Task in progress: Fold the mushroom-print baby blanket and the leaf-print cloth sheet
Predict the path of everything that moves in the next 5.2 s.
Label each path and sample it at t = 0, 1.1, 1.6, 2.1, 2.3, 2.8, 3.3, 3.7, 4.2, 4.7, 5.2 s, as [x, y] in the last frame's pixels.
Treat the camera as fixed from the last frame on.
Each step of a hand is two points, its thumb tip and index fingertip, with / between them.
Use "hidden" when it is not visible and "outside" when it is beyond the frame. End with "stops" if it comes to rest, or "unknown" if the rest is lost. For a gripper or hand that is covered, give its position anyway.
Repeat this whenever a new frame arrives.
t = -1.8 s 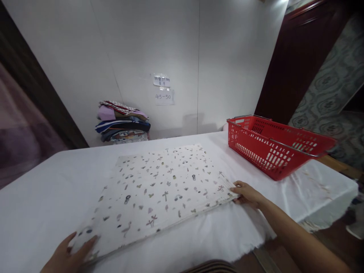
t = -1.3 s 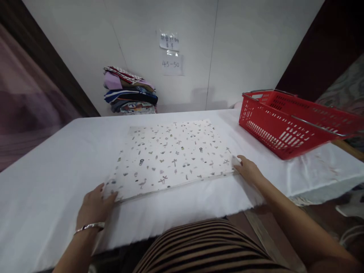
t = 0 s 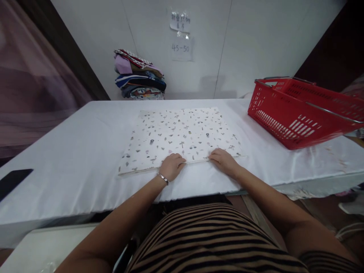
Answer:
left hand: [185, 163]/[186, 163] [187, 163]/[187, 162] [187, 161]/[185, 163] [182, 164]/[187, 160] [179, 163]/[187, 159] [173, 161]/[181, 156] [159, 163]/[171, 156] [131, 167]/[144, 158] [119, 176]/[133, 165] [121, 170]/[119, 163] [126, 177]/[122, 169]
right hand: [211, 160]/[208, 160] [212, 157]/[208, 158] [211, 158]/[208, 158] [214, 160]/[207, 158] [214, 159]/[207, 157] [219, 159]/[212, 155] [240, 157]/[231, 152] [242, 155]/[233, 152] [239, 156]/[231, 152] [192, 162]/[187, 156] [130, 175]/[128, 172]

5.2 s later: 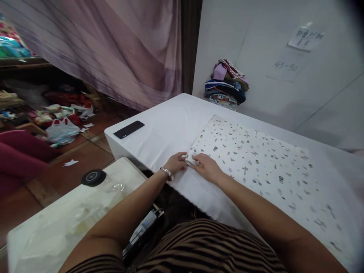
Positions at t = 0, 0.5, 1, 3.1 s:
white patterned cloth sheet: [252, 158] [253, 158] [252, 158] [248, 139]
left hand: [189, 165]/[188, 155] [185, 162]/[187, 157] [185, 162]/[187, 157] [180, 150]/[182, 143]
right hand: [194, 165]/[193, 162] [195, 162]/[193, 163] [194, 167]/[192, 166] [215, 109]/[214, 109]

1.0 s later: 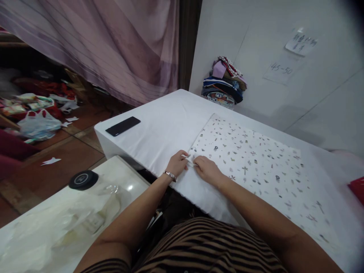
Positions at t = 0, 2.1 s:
white patterned cloth sheet: [254, 159] [248, 140]
left hand: [186, 162]/[188, 157] [180, 149]/[182, 142]
right hand: [196, 167]/[193, 166] [214, 108]/[213, 107]

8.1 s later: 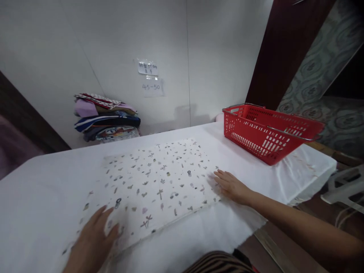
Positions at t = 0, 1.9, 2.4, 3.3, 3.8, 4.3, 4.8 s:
right hand: [221, 192]/[213, 180] [208, 157]/[209, 159] [206, 155]/[205, 155] [204, 154]/[203, 153] [201, 153]/[201, 153] [206, 150]/[204, 150] [197, 143]/[196, 140]

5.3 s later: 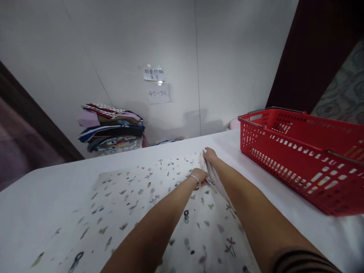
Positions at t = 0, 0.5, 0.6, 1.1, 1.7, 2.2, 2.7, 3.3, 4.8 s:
white patterned cloth sheet: [150, 202] [151, 199] [150, 197] [150, 196] [150, 204] [154, 212] [154, 211] [153, 208] [148, 216]
left hand: [208, 177]/[207, 178] [201, 162]/[199, 165] [195, 161]/[192, 157] [190, 161]/[183, 156] [212, 177]/[208, 168] [216, 191]/[214, 179] [218, 190]/[215, 178] [217, 182]/[224, 181] [230, 220]/[228, 201]
right hand: [206, 154]/[205, 149] [207, 153]/[205, 149] [207, 153]/[205, 150] [208, 154]/[206, 152] [211, 173]/[210, 163] [220, 183]/[217, 175] [221, 185]/[219, 178] [223, 185]/[219, 177] [234, 206]/[228, 194]

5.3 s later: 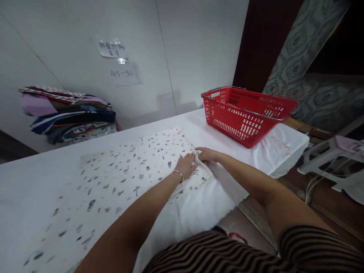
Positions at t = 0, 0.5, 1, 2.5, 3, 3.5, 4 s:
left hand: [197, 165]/[196, 155] [201, 170]/[201, 159] [202, 172]/[202, 161] [211, 183]/[206, 177] [208, 181]/[205, 181] stops
right hand: [198, 161]/[194, 150] [203, 162]/[198, 152] [205, 166]/[200, 154] [214, 176]/[207, 164] [216, 177]/[210, 166] [216, 181]/[211, 167] [217, 180]/[213, 168]

